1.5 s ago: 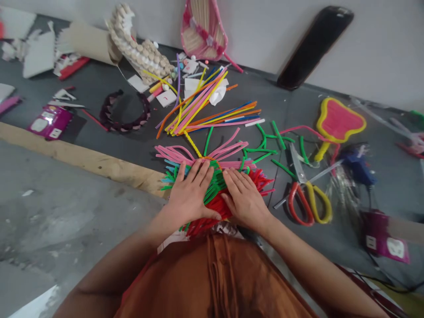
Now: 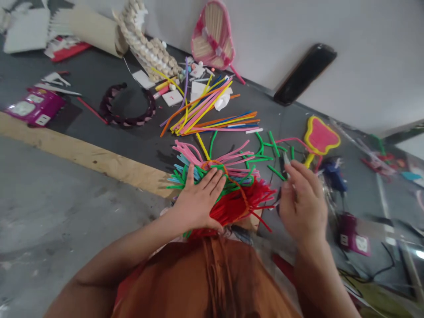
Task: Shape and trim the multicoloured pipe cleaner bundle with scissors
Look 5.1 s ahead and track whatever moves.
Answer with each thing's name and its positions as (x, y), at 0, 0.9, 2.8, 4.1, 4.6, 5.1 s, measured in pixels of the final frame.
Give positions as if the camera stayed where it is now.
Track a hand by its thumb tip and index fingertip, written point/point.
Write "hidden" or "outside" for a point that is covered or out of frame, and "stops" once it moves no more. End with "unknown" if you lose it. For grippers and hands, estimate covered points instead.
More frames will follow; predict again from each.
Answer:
multicoloured pipe cleaner bundle: (220, 185) (216, 187) (210, 188) (181, 200) (182, 198) (231, 182)
scissors with red and yellow handles: (287, 164) (287, 164) (307, 202) (265, 173) (293, 181) (359, 248)
left hand: (226, 227)/(225, 178) (210, 223)/(207, 174) (198, 195)/(216, 185) (159, 224)/(142, 247) (159, 221)/(165, 198) (222, 172)/(224, 157)
right hand: (280, 185)/(279, 161) (232, 200)/(231, 170) (300, 211)/(303, 193) (268, 185)/(262, 166) (290, 194)/(289, 171) (347, 253)/(338, 229)

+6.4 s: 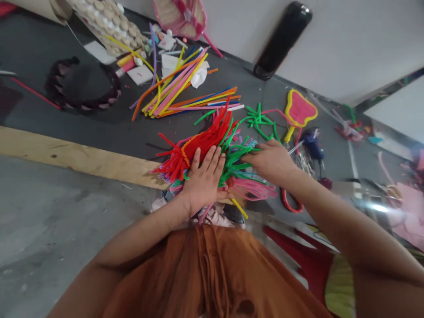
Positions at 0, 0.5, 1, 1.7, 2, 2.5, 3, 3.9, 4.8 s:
left hand: (234, 190)/(224, 155) (229, 182)/(223, 154) (229, 183)/(224, 157) (229, 184)/(225, 157) (229, 183)/(224, 157) (229, 183)/(225, 158) (229, 183)/(227, 158) (227, 182)/(223, 158) (215, 187)/(203, 151)
right hand: (250, 160)/(243, 163) (232, 174)/(234, 173) (234, 169)/(229, 171) (238, 167)/(231, 171) (233, 174)/(232, 171) (237, 168)/(230, 172) (239, 174)/(226, 172) (218, 184)/(215, 148) (202, 159)/(208, 131)

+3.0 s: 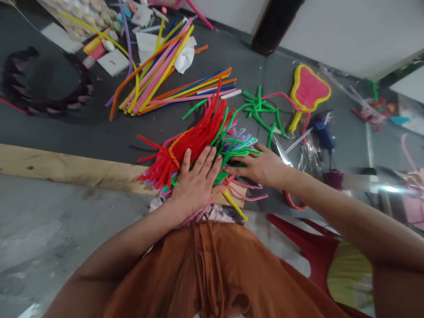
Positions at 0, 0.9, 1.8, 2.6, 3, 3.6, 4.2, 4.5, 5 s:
multicoloured pipe cleaner bundle: (204, 157) (201, 157) (197, 161) (200, 159) (203, 168) (199, 162) (204, 160) (203, 159) (194, 159)
left hand: (224, 183)/(221, 156) (222, 182)/(217, 156) (210, 189)/(194, 150) (179, 129)/(184, 123) (172, 171)/(184, 166) (196, 194)/(202, 192) (202, 184)/(201, 193) (197, 188)/(194, 195) (187, 185)/(181, 188)
right hand: (236, 172)/(221, 170) (211, 187)/(207, 145) (193, 159)/(199, 126) (189, 172)/(184, 149) (214, 164)/(197, 155) (210, 181)/(198, 182) (210, 184)/(199, 183) (217, 185)/(202, 181) (190, 181)/(187, 183)

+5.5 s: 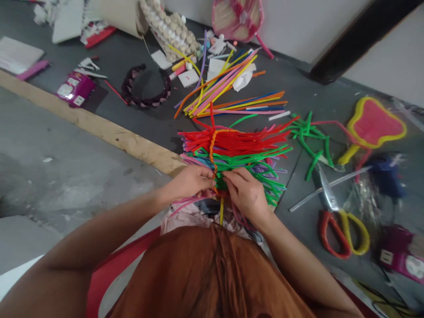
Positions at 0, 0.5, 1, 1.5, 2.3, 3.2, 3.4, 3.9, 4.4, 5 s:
multicoloured pipe cleaner bundle: (231, 161) (232, 162) (230, 161) (230, 163) (228, 165) (229, 169) (230, 170) (225, 172) (239, 176) (255, 180)
scissors with red and yellow handles: (335, 210) (335, 210) (335, 210) (335, 210) (335, 210) (335, 210) (335, 210) (328, 205) (336, 206) (332, 202)
pile of short green pipe cleaner offcuts: (309, 136) (309, 136) (309, 136) (309, 136) (309, 136) (309, 136) (309, 136) (309, 136) (309, 136) (304, 125)
left hand: (216, 183)/(213, 187) (217, 183)/(216, 184) (219, 183)/(216, 180) (220, 180)/(214, 182) (237, 176)/(240, 149) (239, 188)/(235, 145) (238, 188)/(234, 148) (242, 139)/(237, 140) (250, 150)/(252, 145) (264, 152)/(266, 155)
right hand: (226, 178)/(219, 174) (225, 178)/(218, 175) (224, 178)/(218, 175) (231, 183)/(219, 175) (218, 203)/(224, 174) (233, 169)/(238, 145) (231, 174)/(239, 146) (333, 213)/(331, 206) (352, 207)/(352, 192) (313, 137)/(309, 137)

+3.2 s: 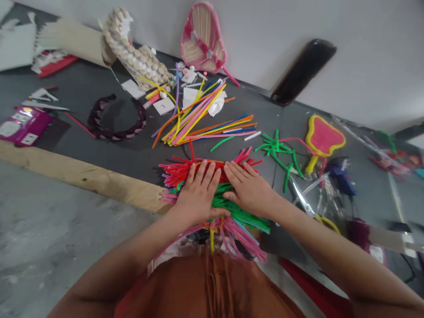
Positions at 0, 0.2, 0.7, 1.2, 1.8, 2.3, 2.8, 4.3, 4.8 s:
multicoloured pipe cleaner bundle: (217, 194) (218, 195) (214, 199) (229, 208) (244, 211) (242, 209) (242, 211) (250, 182) (208, 186)
pile of short green pipe cleaner offcuts: (278, 150) (278, 150) (278, 150) (278, 150) (277, 145) (267, 133) (274, 129) hidden (282, 136)
left hand: (230, 214)/(220, 170) (229, 214)/(220, 172) (226, 165)/(221, 164) (235, 182)/(236, 174) (248, 182)/(250, 184) (260, 167)/(252, 176) (256, 180)/(253, 179) (250, 160)/(253, 141) (215, 228)/(221, 208)
right hand: (221, 194)/(222, 168) (220, 200)/(224, 169) (314, 223)/(311, 216) (327, 218)/(324, 203) (286, 157)/(282, 156) (283, 130)/(282, 120) (286, 122)/(285, 109) (349, 177)/(340, 140) (310, 237)/(307, 224)

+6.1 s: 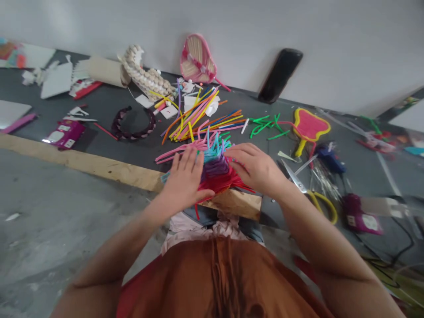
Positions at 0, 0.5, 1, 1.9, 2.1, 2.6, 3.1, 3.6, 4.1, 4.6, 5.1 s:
multicoloured pipe cleaner bundle: (209, 168) (207, 128) (257, 278) (237, 215) (234, 211) stops
scissors with red and yellow handles: (306, 192) (306, 192) (306, 192) (306, 192) (304, 190) (309, 191) (280, 242) (282, 230) (279, 227) (269, 219) (267, 218)
left hand: (212, 191)/(203, 154) (195, 138)/(205, 116) (262, 240)/(265, 207) (244, 194)/(244, 192) (241, 194)/(239, 190) (234, 195)/(236, 191) stops
right hand: (233, 162)/(223, 158) (299, 183)/(295, 170) (325, 296)/(312, 293) (284, 217)/(274, 204) (316, 207)/(313, 197) (315, 207)/(314, 191) (277, 258)/(271, 240) (277, 239)/(274, 226) (273, 236)/(271, 223) (264, 227)/(261, 211) (260, 224)/(260, 211)

